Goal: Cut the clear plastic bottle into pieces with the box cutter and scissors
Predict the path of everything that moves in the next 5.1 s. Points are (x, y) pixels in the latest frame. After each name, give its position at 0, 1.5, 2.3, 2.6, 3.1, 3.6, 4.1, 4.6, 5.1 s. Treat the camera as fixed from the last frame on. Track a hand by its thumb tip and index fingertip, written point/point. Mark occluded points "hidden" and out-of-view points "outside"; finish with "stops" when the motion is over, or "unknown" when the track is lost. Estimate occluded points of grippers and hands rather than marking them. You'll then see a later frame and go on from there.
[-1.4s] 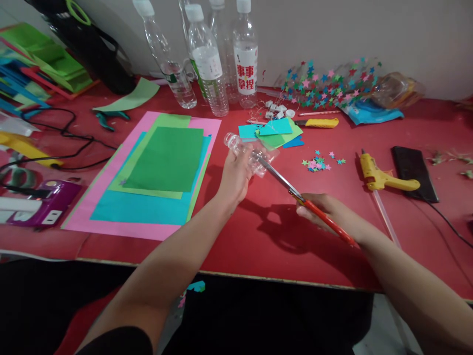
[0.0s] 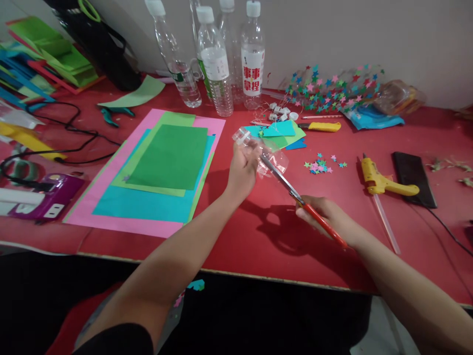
clear plastic bottle top section: (259, 153) (263, 156) (264, 156) (264, 157) (271, 163) (290, 185) (286, 186) (285, 189) (247, 152)
scissors with red and yellow handles: (297, 195) (299, 197) (300, 197) (299, 197) (323, 175) (310, 184) (305, 184) (302, 188) (303, 196)
left hand: (264, 144)/(255, 145) (266, 157)/(267, 150) (266, 159)/(265, 149) (270, 156)/(263, 148) (275, 161)/(271, 155) (291, 191)/(295, 175) (285, 177)/(292, 176) (295, 179)/(289, 177) (249, 136)/(253, 141)
right hand: (291, 214)/(309, 219) (291, 212)/(313, 218) (290, 212)/(314, 219) (292, 212)/(308, 219) (304, 189)/(318, 196) (307, 194)/(322, 195) (305, 197)/(314, 197) (300, 200)/(313, 200) (295, 213)/(314, 214)

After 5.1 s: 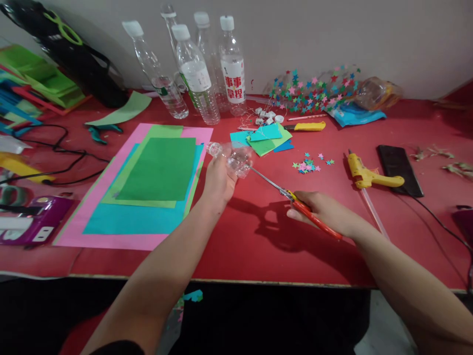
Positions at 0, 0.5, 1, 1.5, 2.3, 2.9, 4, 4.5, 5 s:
clear plastic bottle top section: (233, 159) (238, 160) (240, 161) (236, 157) (240, 158) (241, 158) stops
left hand: (233, 142)/(237, 147) (241, 149)/(246, 150) (243, 148)/(245, 150) (237, 143)/(236, 147) (241, 146)/(242, 149) (245, 148)/(242, 150) (247, 158)/(243, 150) stops
right hand: (283, 214)/(303, 214) (281, 218)/(300, 221) stops

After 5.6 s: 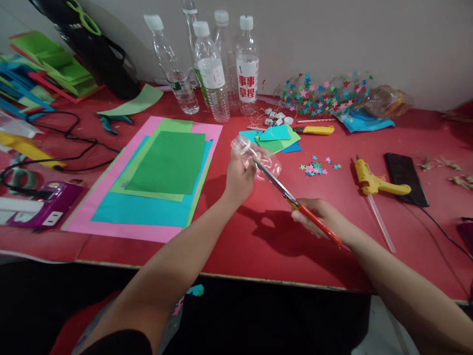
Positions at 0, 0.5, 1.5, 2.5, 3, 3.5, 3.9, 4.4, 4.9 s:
clear plastic bottle top section: (256, 159) (277, 176) (283, 186) (280, 185) (288, 175) outside hidden hidden hidden
scissors with red and yellow handles: (293, 200) (316, 176) (305, 186) (299, 186) (313, 171) outside hidden hidden hidden
left hand: (257, 150)/(253, 148) (283, 177)/(283, 168) (276, 177)/(282, 176) (278, 179)/(285, 177) (301, 170)/(297, 166) unknown
right hand: (285, 218)/(306, 222) (300, 191)/(311, 195) (301, 198)/(317, 199) (298, 199)/(309, 200) (310, 192)/(327, 192) outside unknown

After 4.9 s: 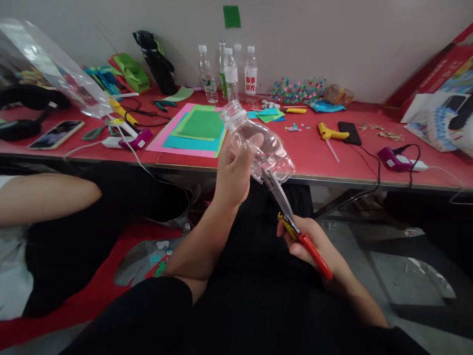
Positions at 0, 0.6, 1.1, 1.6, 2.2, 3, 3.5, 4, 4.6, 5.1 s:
clear plastic bottle top section: (259, 145) (260, 146) (259, 145) (261, 145) (263, 148) (264, 148) (265, 148) (265, 152) (263, 150) (255, 135)
scissors with red and yellow handles: (293, 226) (292, 226) (291, 225) (291, 224) (290, 223) (291, 219) (288, 215) (289, 213) (290, 214) (283, 187)
left hand: (266, 132)/(264, 133) (266, 132)/(264, 133) (264, 133)/(264, 133) (261, 132)/(261, 135) (268, 136)/(262, 138) (273, 139)/(274, 147) (274, 144)/(278, 148) (268, 150)/(274, 146) (264, 152)/(271, 144) (260, 129)/(256, 128)
right hand: (291, 250)/(281, 240) (287, 246)/(281, 241) (284, 245)/(281, 240) (285, 242)/(287, 243) (284, 242)/(286, 242) (287, 235)/(290, 242) (285, 231)/(287, 239) (284, 228)/(286, 236) (282, 228)/(287, 237) (280, 196)/(282, 210)

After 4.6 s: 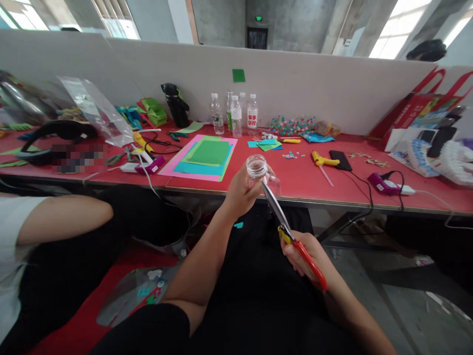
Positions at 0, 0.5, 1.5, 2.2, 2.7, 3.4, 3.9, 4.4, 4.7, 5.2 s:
clear plastic bottle top section: (263, 177) (256, 163) (274, 142) (271, 155) (270, 156) (270, 156) (269, 157) (269, 156) (268, 150) (267, 148)
scissors with red and yellow handles: (288, 233) (282, 208) (285, 145) (283, 158) (280, 161) (277, 163) (278, 162) (278, 160) (280, 153) (286, 148)
left hand: (264, 178)/(270, 171) (261, 158)/(257, 158) (272, 144)/(274, 140) (270, 155)/(271, 152) (268, 150)/(270, 151) (269, 152)/(271, 151) (268, 155)/(271, 150) (274, 152)/(272, 151) (271, 146)/(268, 148) (271, 145)/(268, 146)
right hand: (282, 245)/(287, 257) (279, 216)/(281, 230) (283, 151)/(290, 151) (280, 161)/(287, 162) (281, 165)/(285, 165) (280, 166)/(282, 168) (280, 166)/(283, 167) (280, 166)/(284, 165) (276, 156)/(284, 159) (279, 151)/(285, 158)

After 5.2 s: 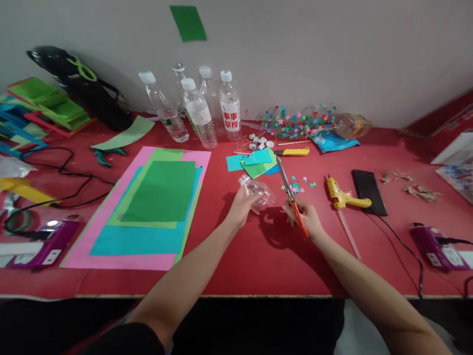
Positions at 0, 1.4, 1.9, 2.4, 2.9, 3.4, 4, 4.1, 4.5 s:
clear plastic bottle top section: (256, 193) (258, 198) (261, 172) (260, 142) stops
scissors with red and yellow handles: (290, 195) (265, 217) (280, 190) (317, 132) (315, 139) (315, 141) (328, 135) (330, 136) (325, 136)
left hand: (265, 191)/(260, 186) (258, 196)/(256, 188) (262, 174)/(260, 163) (254, 140)/(262, 125) (264, 143)/(263, 130) (266, 150)/(263, 125) (274, 144)/(264, 122) (276, 143)/(265, 125) (278, 157)/(263, 134)
right hand: (279, 207)/(289, 213) (268, 226)/(273, 225) (275, 202)/(281, 204) (287, 145)/(294, 156) (272, 155)/(288, 156) (272, 156)/(288, 157) (288, 148)/(299, 153) (286, 149)/(298, 154) (287, 151)/(296, 157)

